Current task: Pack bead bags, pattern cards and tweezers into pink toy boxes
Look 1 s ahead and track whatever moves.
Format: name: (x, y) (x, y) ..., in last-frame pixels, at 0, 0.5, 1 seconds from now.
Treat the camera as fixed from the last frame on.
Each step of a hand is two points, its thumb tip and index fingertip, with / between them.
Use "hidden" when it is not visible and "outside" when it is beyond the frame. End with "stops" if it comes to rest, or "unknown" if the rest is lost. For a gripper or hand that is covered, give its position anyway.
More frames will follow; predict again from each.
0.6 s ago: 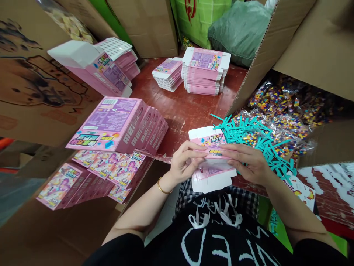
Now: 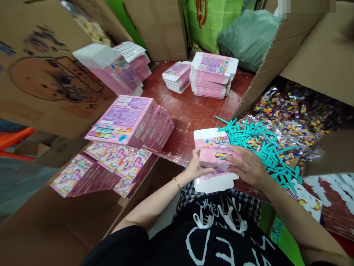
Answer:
pink toy box: (215, 157) (103, 112) (95, 119)
left hand: (219, 173)/(206, 149) (79, 102)/(87, 108) unknown
right hand: (231, 169)/(228, 158) (227, 162)/(223, 158) (157, 160)/(157, 135)

